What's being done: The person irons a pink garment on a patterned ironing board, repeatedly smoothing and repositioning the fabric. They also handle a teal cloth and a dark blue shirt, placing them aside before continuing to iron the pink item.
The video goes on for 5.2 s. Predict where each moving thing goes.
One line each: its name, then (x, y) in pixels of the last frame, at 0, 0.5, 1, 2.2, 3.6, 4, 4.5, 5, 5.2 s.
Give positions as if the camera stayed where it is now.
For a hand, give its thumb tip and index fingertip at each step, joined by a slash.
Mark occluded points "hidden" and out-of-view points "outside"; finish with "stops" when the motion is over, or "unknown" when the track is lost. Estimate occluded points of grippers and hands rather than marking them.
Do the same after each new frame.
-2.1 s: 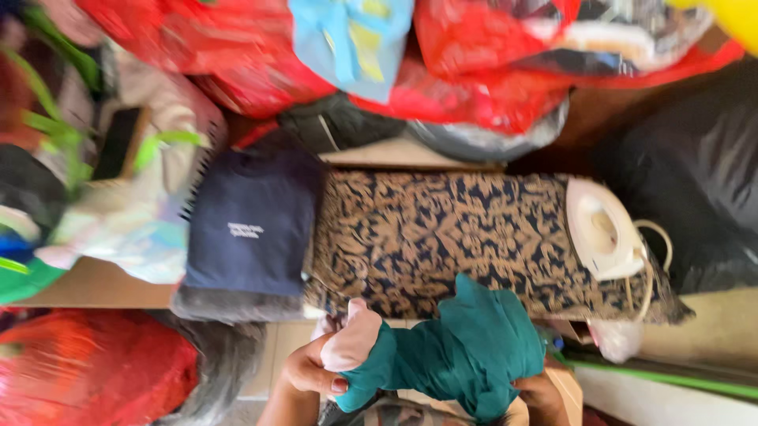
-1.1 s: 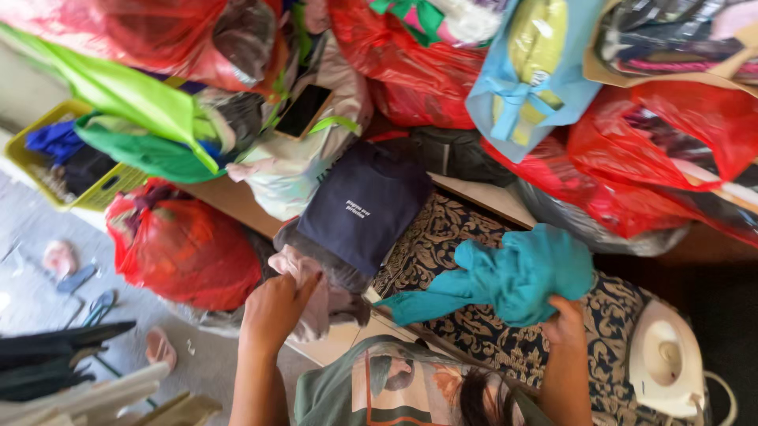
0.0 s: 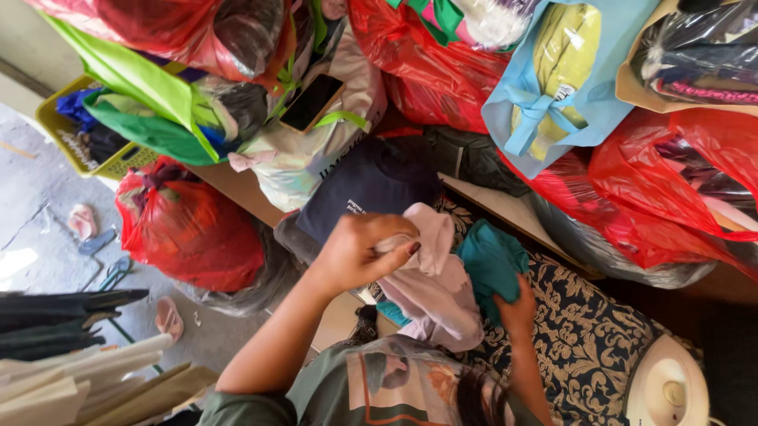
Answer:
teal cloth: (491, 263) (578, 253) (491, 247) (415, 115) (435, 142) stops
pink shirt: (429, 278) (436, 265) (383, 275) (383, 275) (454, 282) (441, 278) (478, 313) (607, 359) (615, 370)
left hand: (403, 251)/(405, 239) (436, 304)/(440, 245) (379, 221)/(377, 200) (378, 202)/(373, 172) (437, 318)/(429, 278) (442, 349)/(430, 309) (419, 320)/(411, 294) (426, 230)/(431, 222) (395, 236)/(404, 215)
right hand: (494, 294)/(516, 270) (589, 288)/(602, 260) (517, 271)/(519, 253) (381, 163)/(395, 137) (470, 327)/(477, 304) (487, 295)/(485, 285) (595, 355)/(592, 343) outside outside

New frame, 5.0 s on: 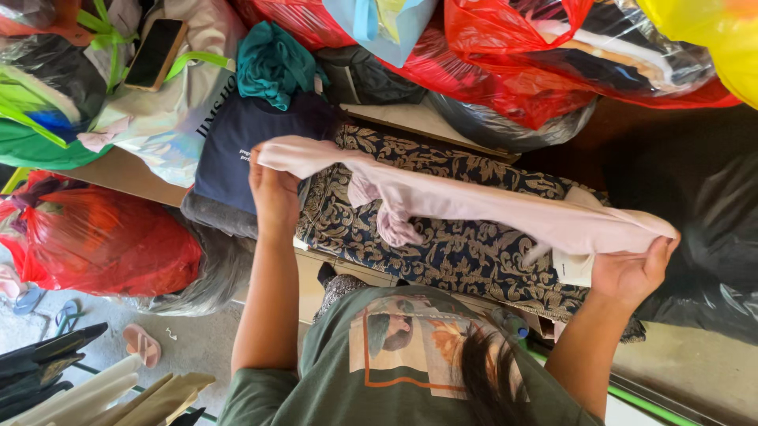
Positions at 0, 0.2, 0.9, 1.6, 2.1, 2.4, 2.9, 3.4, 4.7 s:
pink shirt: (438, 198) (435, 201) (443, 225) (397, 207) (392, 205) (384, 205) (376, 209) (375, 223) (308, 390)
left hand: (270, 156)/(273, 147) (215, 169)/(221, 146) (204, 181)/(214, 163) (322, 244)/(308, 231) (408, 277)/(401, 258) (368, 242)/(373, 238) (366, 258)/(359, 241) (360, 288)/(350, 278) (316, 390)/(307, 378)
right hand: (664, 240)/(659, 233) (681, 250)/(673, 239) (662, 251)/(659, 233) (445, 245)/(443, 214) (410, 267)/(400, 255) (420, 267)/(414, 256) (392, 269)/(385, 262) (361, 255)/(357, 261) (337, 310)/(336, 309)

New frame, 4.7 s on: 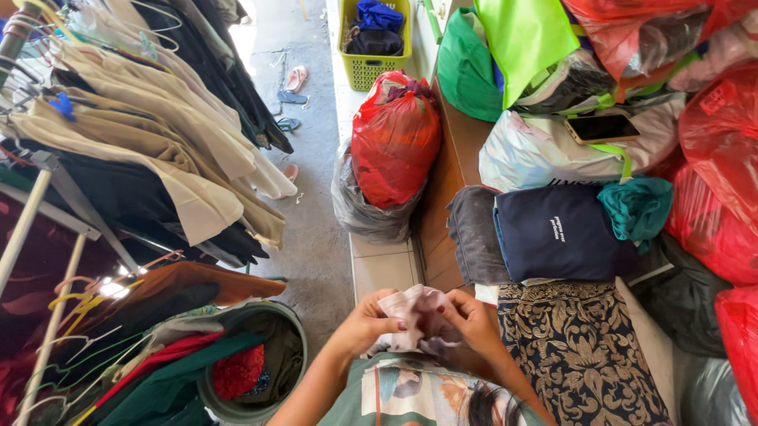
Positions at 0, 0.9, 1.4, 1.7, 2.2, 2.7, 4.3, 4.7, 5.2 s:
pink shirt: (417, 319) (419, 306) (437, 292) (435, 283) (439, 272) (445, 276) outside (684, 421) (557, 382)
left hand: (403, 324)/(406, 310) (430, 301)/(436, 295) (441, 275)/(439, 275) (443, 277)/(443, 272) (449, 271)/(446, 256) (446, 265)/(451, 241) (752, 305)/outside (590, 268)/(588, 269) (507, 318)/(519, 304)
right hand: (440, 309)/(438, 307) (431, 309)/(443, 295) (451, 283)/(448, 276) (456, 279)/(450, 274) (461, 271)/(457, 263) (476, 273)/(467, 267) unknown

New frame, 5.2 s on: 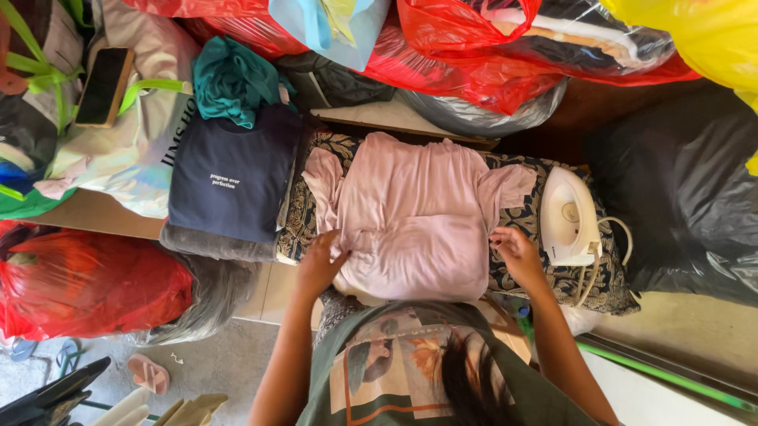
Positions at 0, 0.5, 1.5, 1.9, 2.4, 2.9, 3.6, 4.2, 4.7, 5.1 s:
pink shirt: (415, 219) (393, 219) (369, 279) (363, 355) (385, 217) (375, 205) (368, 210) (378, 209) (383, 207) (386, 206)
left hand: (344, 254)/(336, 234) (371, 270)/(366, 252) outside/(282, 395) (196, 281)/(142, 242) (341, 231)/(310, 200) (356, 254)/(340, 228) (358, 259)/(337, 233) (362, 261)/(340, 233) (369, 267)/(366, 257) (365, 263)/(363, 258)
right hand: (497, 243)/(496, 233) (437, 213)/(443, 203) (382, 265)/(369, 233) (481, 257)/(484, 218) (467, 236)/(481, 213) (440, 245)/(451, 222) (522, 217)/(544, 196) (491, 231)/(494, 216) (500, 243)/(499, 236) (458, 265)/(471, 263)

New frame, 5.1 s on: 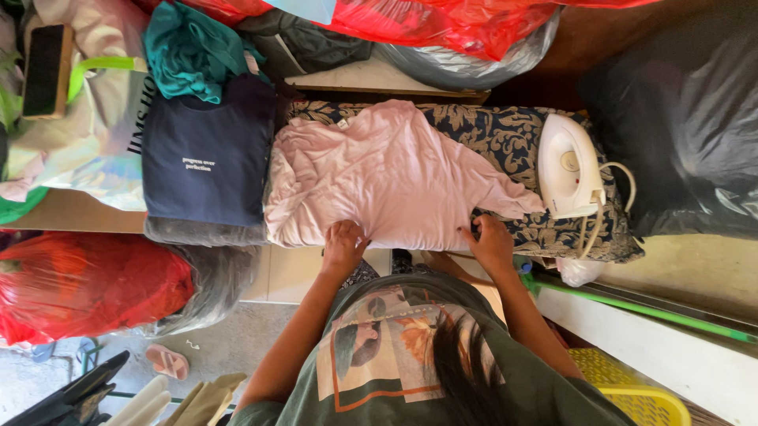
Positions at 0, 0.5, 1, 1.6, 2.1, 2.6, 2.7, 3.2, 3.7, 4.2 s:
pink shirt: (379, 178) (402, 173) (390, 190) (405, 194) (416, 196) (422, 192) (421, 193) (402, 198) (415, 195) (411, 190)
left hand: (366, 240)/(363, 235) (332, 179)/(331, 160) (295, 161)/(298, 161) (409, 162)/(403, 130) (398, 114)/(396, 108) (386, 116)/(380, 109) (393, 128)/(390, 118) (466, 198)/(461, 170) (423, 159)/(418, 144) (409, 139)/(408, 131)
right hand: (463, 229)/(476, 225) (474, 221)/(479, 222) (448, 257)/(465, 244) (507, 218)/(529, 215) (562, 239)/(564, 240) (563, 229)/(579, 220) (553, 229)/(576, 216) (488, 210)/(512, 185) (530, 205)/(538, 188) (537, 187)/(538, 180)

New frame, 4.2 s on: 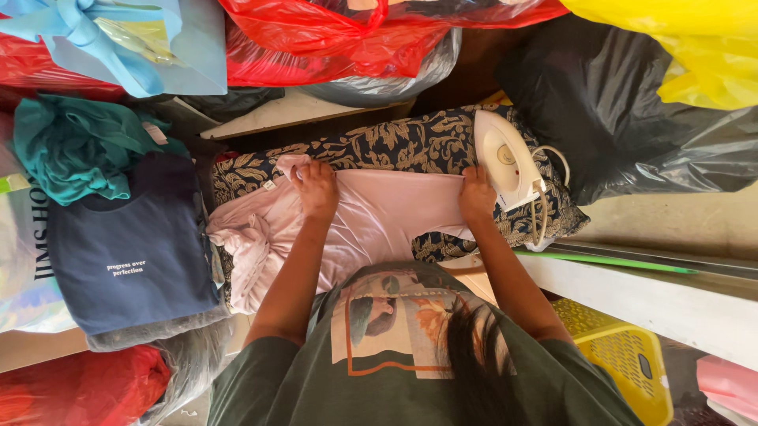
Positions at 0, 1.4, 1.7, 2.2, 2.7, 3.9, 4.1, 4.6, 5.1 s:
pink shirt: (349, 221) (322, 237) (321, 235) (323, 233) (339, 225) (305, 238) (314, 240) (375, 248) (335, 260)
white clothes iron: (507, 160) (394, 206) (389, 197) (364, 185) (474, 155) (464, 151) stops
left hand: (330, 174)/(327, 166) (327, 207)/(315, 184) (327, 207)/(315, 184) (324, 204)/(310, 181) (330, 203)/(316, 178) (327, 248)/(310, 223) (307, 243)/(284, 219) (262, 270)/(243, 256) (247, 287)/(252, 277)
right hand: (465, 181)/(464, 175) (394, 207)/(407, 188) (385, 199)/(397, 180) (364, 188)/(377, 173) (475, 146)/(497, 142) (405, 217)/(405, 211) (434, 212)/(432, 214) (549, 235)/(552, 236) (332, 252)/(328, 215)

